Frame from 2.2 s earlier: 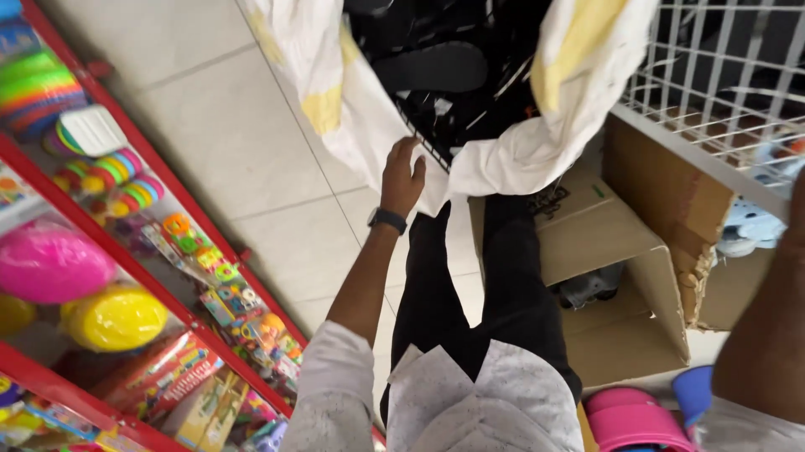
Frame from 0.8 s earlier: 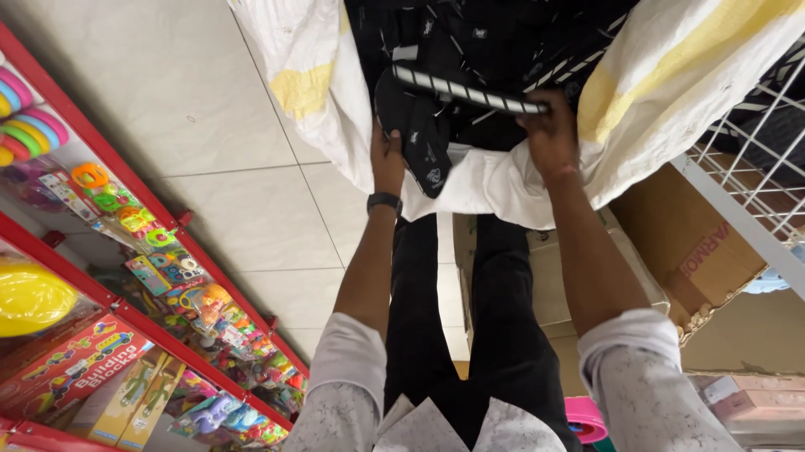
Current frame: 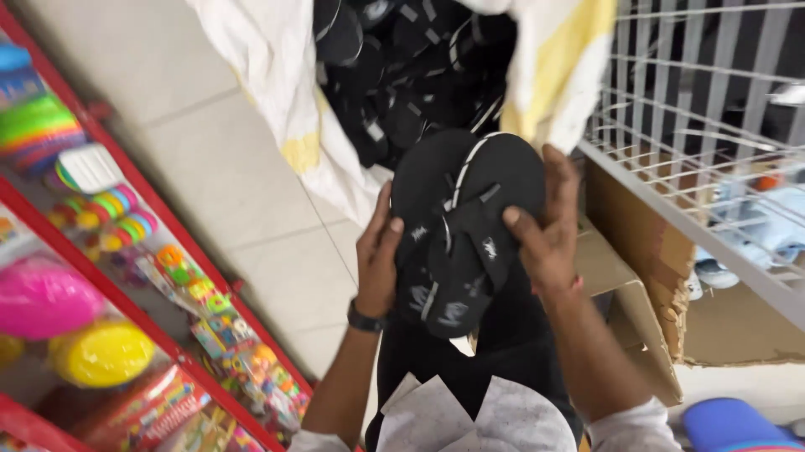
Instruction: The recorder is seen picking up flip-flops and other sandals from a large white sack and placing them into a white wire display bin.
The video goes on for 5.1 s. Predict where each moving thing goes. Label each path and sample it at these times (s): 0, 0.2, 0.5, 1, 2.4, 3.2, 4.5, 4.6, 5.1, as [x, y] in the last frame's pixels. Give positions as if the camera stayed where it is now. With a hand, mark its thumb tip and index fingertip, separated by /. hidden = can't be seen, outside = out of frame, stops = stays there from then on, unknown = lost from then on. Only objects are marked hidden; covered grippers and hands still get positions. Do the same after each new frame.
pair of black flip-flops: [465, 229] [548, 246] outside outside hidden hidden hidden hidden hidden
pair of black flip-flops: hidden hidden hidden hidden [359, 122] [358, 160] [389, 195] [389, 186] outside
left hand: [403, 221]/[394, 183] [462, 229]/[447, 179] outside outside [337, 114]/[337, 118] [357, 190]/[353, 184] [373, 252]/[365, 237] [367, 252]/[353, 234] [559, 292]/[516, 183]
right hand: [507, 219]/[548, 153] [591, 282]/[657, 179] outside outside [367, 102]/[371, 96] [381, 134]/[382, 124] [427, 189]/[430, 186] [435, 193]/[437, 182] outside

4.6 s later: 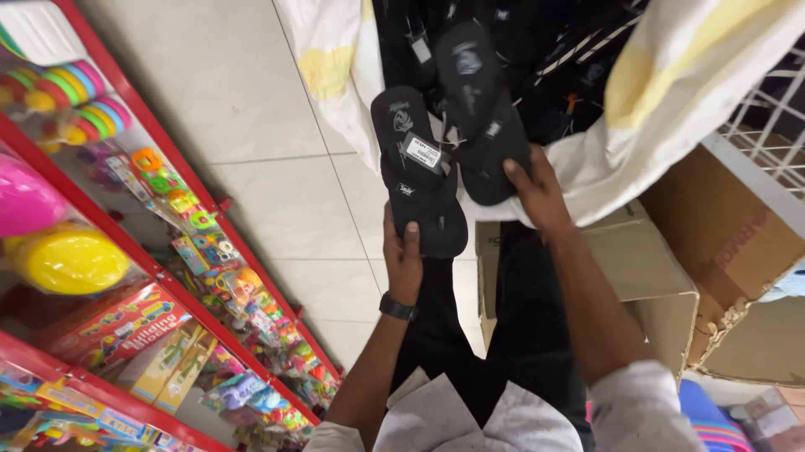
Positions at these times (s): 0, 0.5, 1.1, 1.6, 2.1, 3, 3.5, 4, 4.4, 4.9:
pair of black flip-flops: hidden hidden hidden hidden hidden [505, 48] [508, 94] [502, 92] [501, 108] [659, 25]
left hand: [414, 223]/[396, 196] outside unknown
right hand: [506, 163]/[507, 148] outside unknown

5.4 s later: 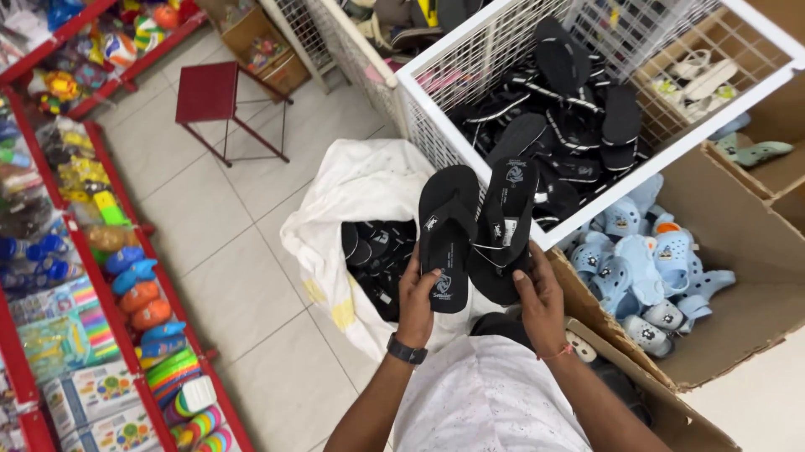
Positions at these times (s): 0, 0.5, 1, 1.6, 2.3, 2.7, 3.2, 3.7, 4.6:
pair of black flip-flops: [478, 232] [574, 129] [541, 142] stops
pair of black flip-flops: hidden hidden hidden hidden hidden hidden hidden [368, 270] [364, 290]
left hand: [437, 273]/[428, 237] [528, 143]/[502, 127] [440, 257]/[427, 246] [379, 333]/[370, 330] [374, 336]/[369, 334] [370, 320]/[368, 319] [369, 292]/[365, 293] [364, 264]/[351, 258] [351, 296]/[342, 294]
right hand: [517, 273]/[529, 242] [608, 159]/[622, 144] [521, 218]/[523, 207] [499, 231]/[503, 214] [492, 224]/[497, 209] [417, 275]/[416, 266] [382, 280]/[385, 273] [376, 271]/[376, 256] [380, 296]/[378, 278]

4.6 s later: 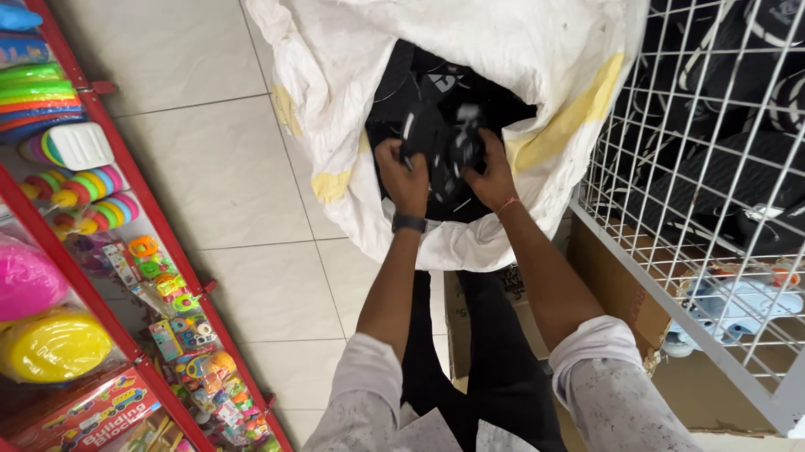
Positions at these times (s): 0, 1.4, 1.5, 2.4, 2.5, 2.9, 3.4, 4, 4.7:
pair of black flip-flops: [443, 148] outside outside outside outside outside outside stops
left hand: [416, 154]/[400, 142] outside outside outside outside outside [796, 373]/[791, 305] [489, 261]/[486, 245] [445, 145]/[424, 123]
right hand: [463, 171]/[477, 129] outside/[607, 400] outside/[619, 434] outside outside outside outside [553, 292]/[539, 280] [471, 107]/[478, 101]

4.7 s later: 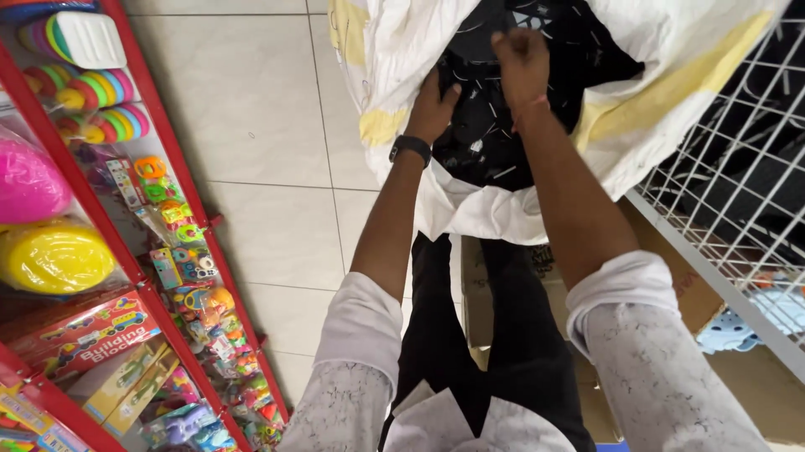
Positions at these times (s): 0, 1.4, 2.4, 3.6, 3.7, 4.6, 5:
pair of black flip-flops: [475, 69] [502, 207] [641, 444] outside outside hidden hidden
left hand: [459, 83]/[438, 55] [488, 279]/[480, 252] outside/[547, 392] [602, 285]/[595, 254] [522, 267]/[516, 244] [456, 271]/[450, 251] [474, 215]/[470, 193]
right hand: [496, 33]/[507, 29] [533, 256]/[494, 239] outside outside outside [510, 256]/[507, 246] [541, 161]/[534, 163]

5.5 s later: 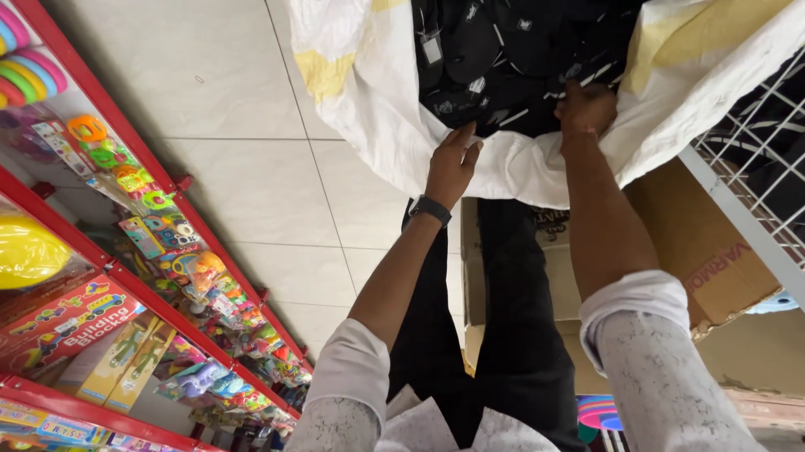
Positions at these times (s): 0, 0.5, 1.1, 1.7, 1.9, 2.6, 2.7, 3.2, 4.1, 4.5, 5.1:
pair of black flip-flops: [535, 94] [507, 83] [513, 99] [563, 171] [549, 157] outside outside hidden hidden hidden hidden
left hand: [480, 141]/[475, 119] [482, 117]/[470, 109] [463, 137]/[453, 117] [486, 228]/[494, 201] [477, 238]/[480, 202] [774, 287]/[741, 150] outside unknown
right hand: [570, 84]/[571, 93] [499, 148]/[491, 145] [538, 100]/[570, 66] [587, 123]/[569, 84] [559, 135]/[545, 110] outside outside outside [501, 126]/[499, 111] [480, 13]/[477, 4] outside

